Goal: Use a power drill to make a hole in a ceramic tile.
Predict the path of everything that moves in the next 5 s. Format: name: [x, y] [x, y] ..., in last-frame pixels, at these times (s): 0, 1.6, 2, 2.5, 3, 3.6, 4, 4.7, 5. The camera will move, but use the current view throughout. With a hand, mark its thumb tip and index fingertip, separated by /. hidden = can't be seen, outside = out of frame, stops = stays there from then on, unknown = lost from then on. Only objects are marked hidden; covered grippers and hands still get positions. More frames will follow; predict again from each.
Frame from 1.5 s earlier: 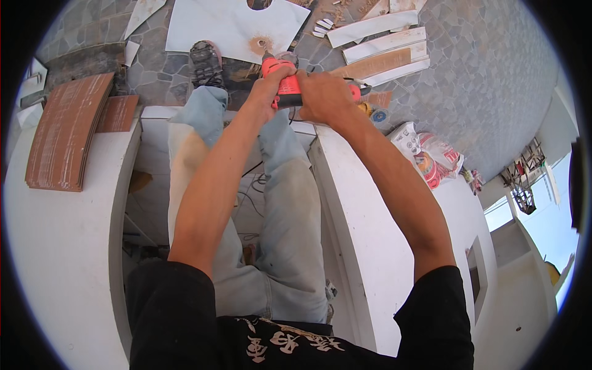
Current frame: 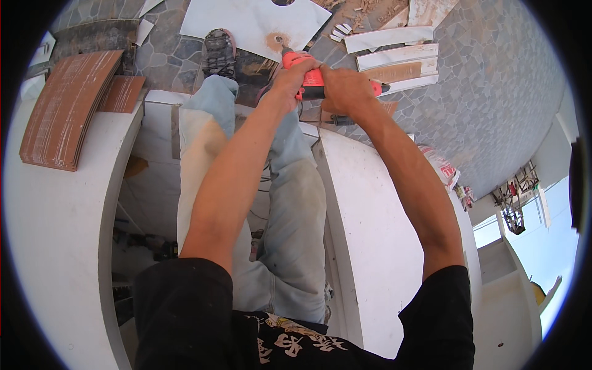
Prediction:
red corded power drill: [310, 78] [302, 85] [309, 84] [307, 83] [306, 83] [307, 88] [302, 86] [293, 76] [288, 81]
left hand: [317, 63]/[315, 65] [311, 71]/[309, 74] [318, 71]/[315, 75] [314, 70]/[311, 74] [314, 69]/[312, 73] [314, 74]/[312, 79] [309, 73]/[307, 77] [280, 120]/[276, 121] [258, 306]/[256, 270]
right hand: [331, 99]/[328, 72] [318, 110]/[319, 80] [326, 109]/[326, 79] [324, 106]/[322, 78] [323, 106]/[322, 77] [322, 111]/[323, 81] [312, 112]/[319, 83] [308, 103]/[315, 85] [303, 106]/[308, 89]

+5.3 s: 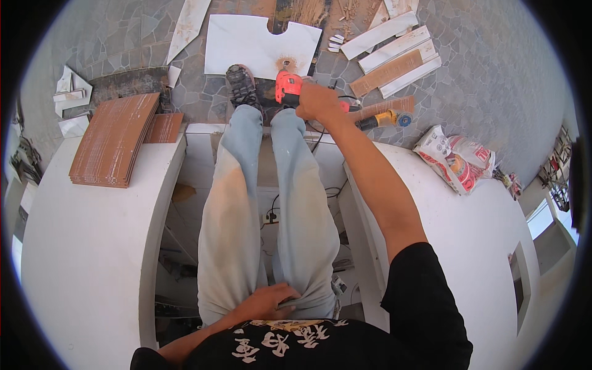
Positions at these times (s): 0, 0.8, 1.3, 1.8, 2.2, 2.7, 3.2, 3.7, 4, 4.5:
red corded power drill: [290, 91] [308, 104] [314, 106] [318, 85] [309, 94] [327, 90] [307, 44] [262, 54] [259, 53] [278, 60]
small metal chuck key on the drill cord: hidden hidden hidden hidden hidden hidden hidden [326, 91] [324, 88] [383, 98]
left hand: [291, 309]/[292, 294] [276, 70]/[276, 80] [295, 68]/[297, 73] [255, 51]/[283, 14] [291, 130]/[300, 28] [343, 85]/[378, 40] [326, 6]/[331, 11] [262, 16]/[272, 14] [256, 19]/[266, 13] [283, 20]/[291, 16]
right hand: [304, 108]/[307, 97] [330, 124]/[325, 98] [339, 126]/[329, 98] [328, 101]/[334, 92] [319, 76]/[347, 97] [328, 83]/[356, 90] [299, 62]/[330, 51] [342, 87]/[344, 81] [325, 91]/[325, 85] [387, 99]/[388, 94]

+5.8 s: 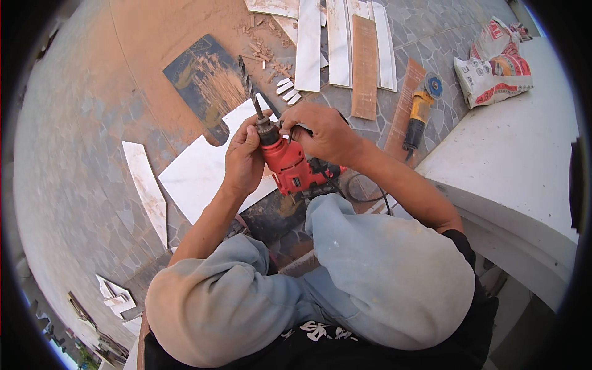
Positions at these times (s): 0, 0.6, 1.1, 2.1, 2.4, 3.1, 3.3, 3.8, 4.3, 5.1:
red corded power drill: [290, 166] [299, 175] [300, 179] [306, 175] [295, 166] [300, 167] [300, 170] [301, 171] [301, 181] [295, 182]
small metal chuck key on the drill cord: [281, 125] [288, 137] [297, 148] [323, 128] [294, 132] [293, 129] [293, 133] [299, 139] [296, 153] [290, 153]
left hand: [250, 123]/[269, 111] [273, 136]/[297, 125] [290, 155]/[299, 139] [293, 142]/[289, 121] [270, 135]/[275, 121] [276, 131]/[292, 121] [278, 135]/[293, 124] [294, 150]/[301, 130] [299, 166]/[301, 140] [292, 168]/[296, 144]
right hand: [294, 129]/[291, 124] [306, 153]/[302, 148] [311, 164]/[314, 161] [339, 115]/[328, 128] [311, 147]/[303, 143] [316, 142]/[306, 145] [316, 142]/[311, 146] [316, 150]/[319, 147] [310, 166]/[311, 161] [301, 172]/[310, 165]

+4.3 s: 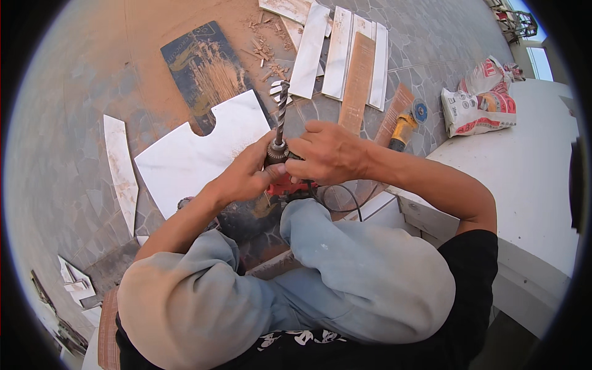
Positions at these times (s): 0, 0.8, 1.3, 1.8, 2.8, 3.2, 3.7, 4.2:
red corded power drill: [287, 183] [281, 183] [282, 181] [287, 175] [267, 139] [258, 181] [281, 237] [285, 223]
small metal chuck key on the drill cord: [290, 154] [284, 154] [290, 145] [312, 149] hidden hidden hidden hidden
left hand: [288, 168]/[293, 143] [280, 169]/[286, 147] [281, 164]/[288, 135] [278, 143]/[278, 133] [248, 84]/[249, 93] [253, 132]/[260, 150] [279, 214]/[269, 218] [283, 200]/[271, 203]
right hand: [299, 169]/[301, 165] [289, 174]/[300, 169] [286, 167]/[296, 164] [324, 150]/[320, 145] [307, 182]/[285, 118] [319, 213]/[282, 146] [324, 277]/[301, 224] [318, 261]/[302, 211]

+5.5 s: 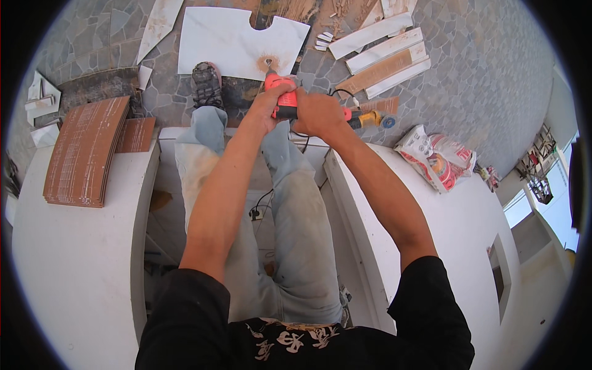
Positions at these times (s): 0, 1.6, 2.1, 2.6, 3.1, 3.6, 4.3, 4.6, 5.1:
right hand: [300, 122]/[305, 98] [306, 120]/[305, 95] [307, 119]/[309, 96] [310, 115]/[310, 95] stops

